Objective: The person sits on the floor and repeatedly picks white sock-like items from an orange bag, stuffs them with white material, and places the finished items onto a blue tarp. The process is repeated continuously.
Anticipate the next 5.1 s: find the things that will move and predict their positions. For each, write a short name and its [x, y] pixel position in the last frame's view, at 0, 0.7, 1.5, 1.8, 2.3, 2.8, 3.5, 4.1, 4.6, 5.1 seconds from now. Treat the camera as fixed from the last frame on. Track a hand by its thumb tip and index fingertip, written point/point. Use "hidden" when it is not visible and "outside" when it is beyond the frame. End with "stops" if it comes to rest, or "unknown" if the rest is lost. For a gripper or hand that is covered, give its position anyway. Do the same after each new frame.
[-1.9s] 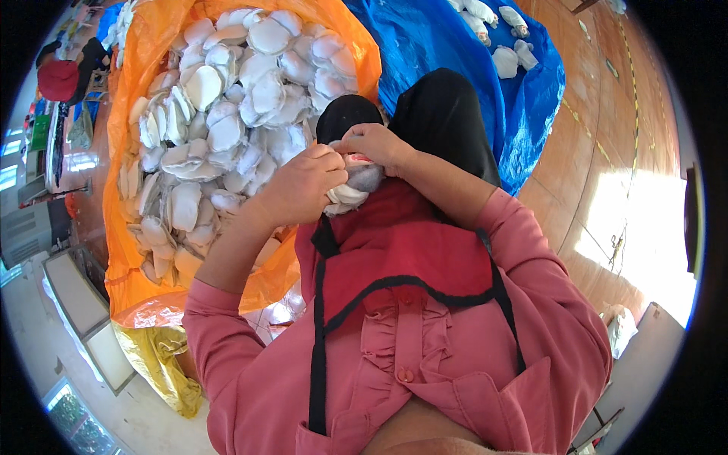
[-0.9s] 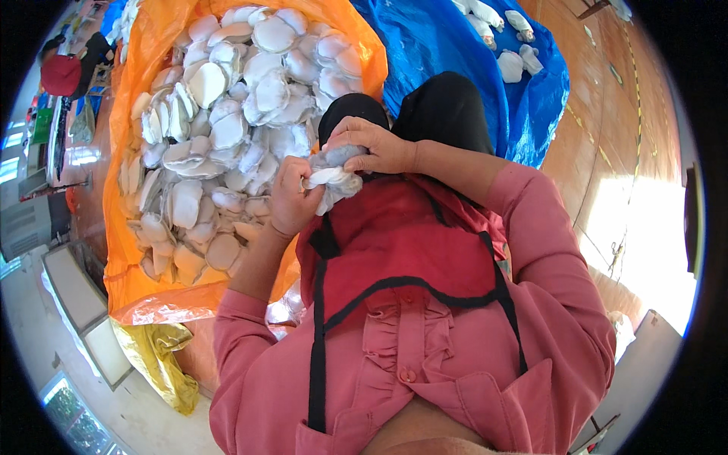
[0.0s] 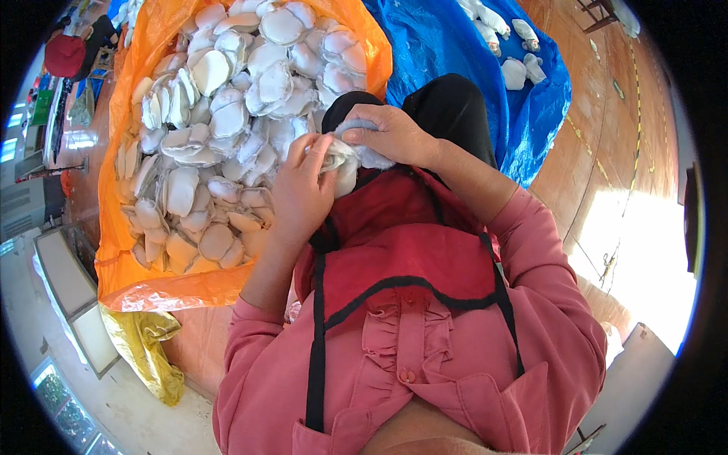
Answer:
white and grey plush toy shell: [350, 154] [359, 148] [348, 143] [354, 139] [358, 157] [345, 162] [364, 163] [370, 172] [357, 175] [350, 182]
left hand: [330, 170]/[329, 140] [337, 155]/[329, 142] [326, 149]/[323, 142] [329, 141]/[326, 126] [328, 166]/[329, 145] [334, 176]/[335, 170] [359, 196]/[357, 180] [343, 183]/[344, 172] [332, 163]/[325, 156] [343, 172]/[340, 170]
right hand: [346, 139]/[344, 129] [354, 123]/[356, 114] [351, 118]/[353, 115] [366, 118]/[363, 113] [382, 136]/[373, 130] [354, 169]/[354, 148] [375, 130]/[379, 140] [374, 136]/[375, 132] [363, 178]/[352, 156] [348, 178]/[348, 155]

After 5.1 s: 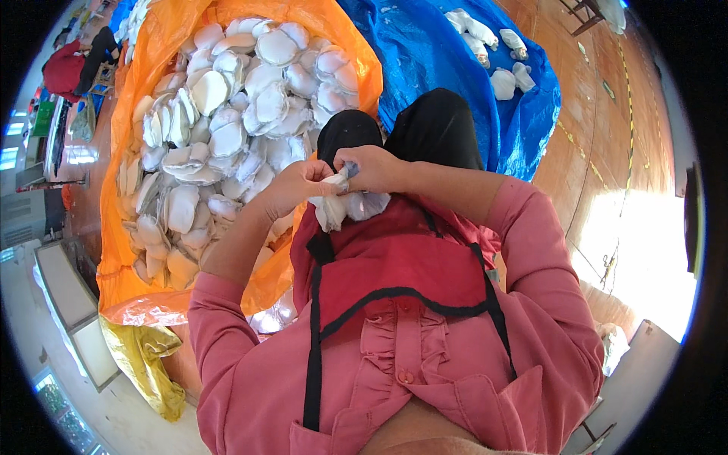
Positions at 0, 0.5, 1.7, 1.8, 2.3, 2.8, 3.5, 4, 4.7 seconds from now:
white and grey plush toy shell: [345, 197] [353, 191] [358, 184] [358, 187] [354, 188] [347, 187] [339, 190] [335, 206] [333, 185]
left hand: [338, 188]/[335, 185] [327, 179]/[321, 177] [338, 186]/[337, 170] [338, 183]/[336, 171] [342, 191]/[336, 181] [312, 167]/[305, 161] [325, 174]/[316, 148] [324, 184]/[302, 166] [319, 175]/[297, 159]
right hand: [343, 193]/[342, 172] [348, 181]/[340, 164] [374, 178]/[363, 171] [369, 183]/[358, 171] [341, 173]/[339, 160] [343, 187]/[343, 159] [340, 198]/[338, 168] [337, 201]/[336, 185] [363, 178]/[350, 163]

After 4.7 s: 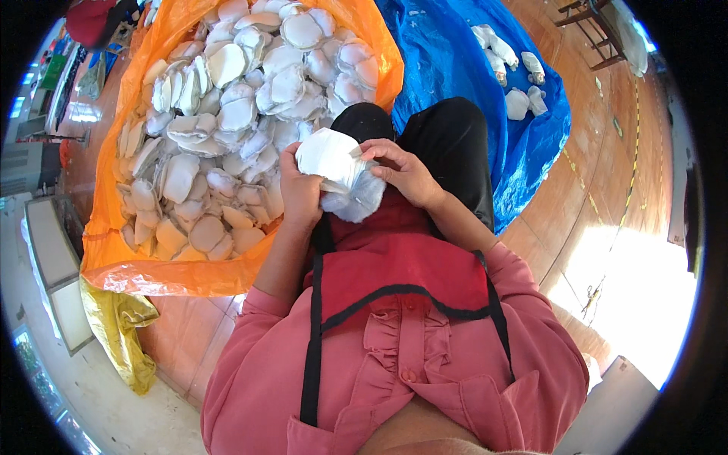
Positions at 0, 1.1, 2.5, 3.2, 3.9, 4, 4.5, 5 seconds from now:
white and grey plush toy shell: [341, 174] [353, 163] [379, 170] [376, 177] [381, 178] [366, 192] [378, 202] [377, 181]
left hand: [328, 163]/[307, 143] [376, 189]/[355, 165] [355, 153]/[362, 157] [351, 179]/[350, 169] [356, 175]/[350, 171] [342, 167]/[354, 174] [367, 166]/[359, 170] [357, 146]/[347, 149]
right hand: [372, 171]/[362, 154] [363, 160]/[370, 158] [386, 147]/[384, 142] [375, 157]/[377, 147] [382, 164]/[377, 148] [369, 182]/[366, 168] [371, 180]/[357, 158] [370, 170]/[361, 149]

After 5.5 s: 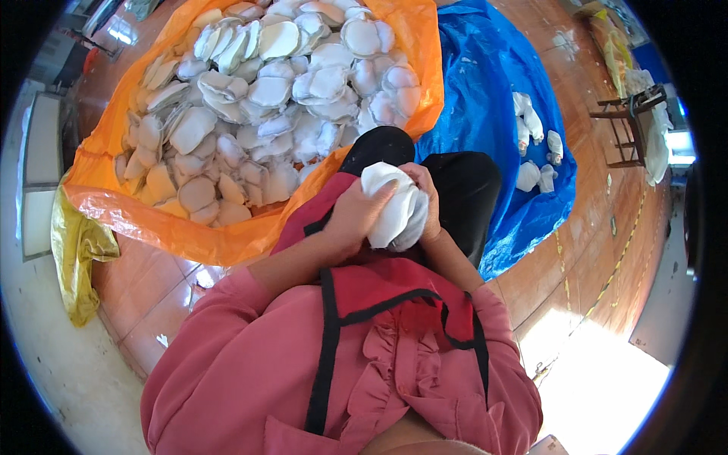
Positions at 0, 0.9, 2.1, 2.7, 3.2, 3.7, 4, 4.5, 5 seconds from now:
white and grey plush toy shell: [395, 207] [365, 191] [359, 173] [370, 176] [371, 168] [380, 152] [394, 155] [381, 163] [384, 188]
left hand: [388, 181]/[383, 184] [360, 156]/[362, 151] [336, 156]/[344, 156] [373, 208]/[357, 181] [371, 207]/[368, 176] [398, 203]/[410, 178] [409, 214]/[423, 195] [390, 230]/[403, 218] [386, 179]/[373, 156]
right hand: [396, 189]/[399, 170] [388, 202]/[398, 191] [382, 198]/[390, 186] [397, 176]/[406, 177] [391, 188]/[396, 177] [397, 179]/[409, 168] [400, 184]/[409, 179] [392, 164]/[392, 156] [402, 179]/[411, 158]

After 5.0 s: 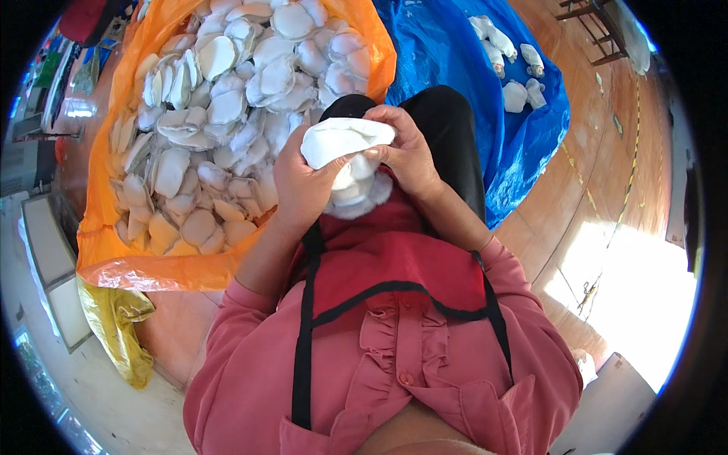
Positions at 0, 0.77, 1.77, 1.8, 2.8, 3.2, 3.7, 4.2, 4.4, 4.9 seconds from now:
white and grey plush toy shell: [350, 162] [347, 164] [344, 172] [343, 172] [346, 181] [372, 178] [342, 164] [323, 154] [316, 142] [314, 119]
left hand: [349, 152]/[329, 134] [323, 152]/[327, 138] [324, 155]/[326, 145] [324, 155]/[326, 146] [336, 155]/[335, 147] [372, 180]/[361, 172] [336, 157]/[334, 150] [328, 155]/[319, 143] [310, 147]/[299, 131] [306, 114]/[325, 112]
right hand: [366, 146]/[368, 121] [373, 130]/[375, 125] [371, 149]/[361, 145] [372, 150]/[361, 145] [346, 177]/[337, 163] [372, 155]/[370, 136] [350, 159]/[343, 140] [349, 151]/[342, 124] [360, 153]/[340, 119] [356, 146]/[350, 116]

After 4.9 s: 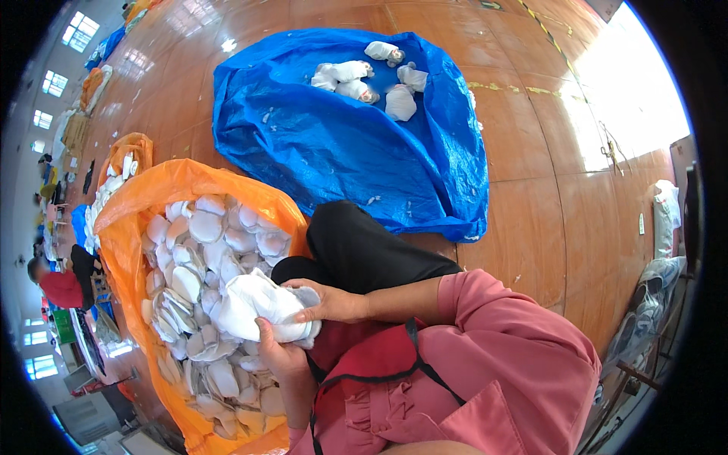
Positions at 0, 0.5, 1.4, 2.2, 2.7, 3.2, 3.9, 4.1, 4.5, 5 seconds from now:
white and grey plush toy shell: [266, 309] [259, 302] [386, 189] [342, 110] stops
flat white inside-out fabric shell: hidden hidden hidden hidden hidden [285, 297] [257, 276] [256, 281] [243, 334] [254, 378]
left hand: [253, 321]/[267, 302] [252, 312]/[248, 288] [264, 291]/[260, 284] [291, 349]/[287, 343] [280, 348]/[276, 347] [298, 310]/[288, 312] [245, 294]/[246, 295] [248, 295]/[248, 300] [239, 354]/[236, 350] [252, 402]/[244, 382]
right hand: [296, 320]/[282, 292] [307, 324]/[280, 289] [410, 189]/[401, 186] [396, 172]/[397, 171] [398, 203]/[397, 200] [351, 231]/[350, 227] [341, 234]/[339, 229] [354, 225]/[351, 221] [304, 256]/[298, 251] [269, 371]/[243, 365]

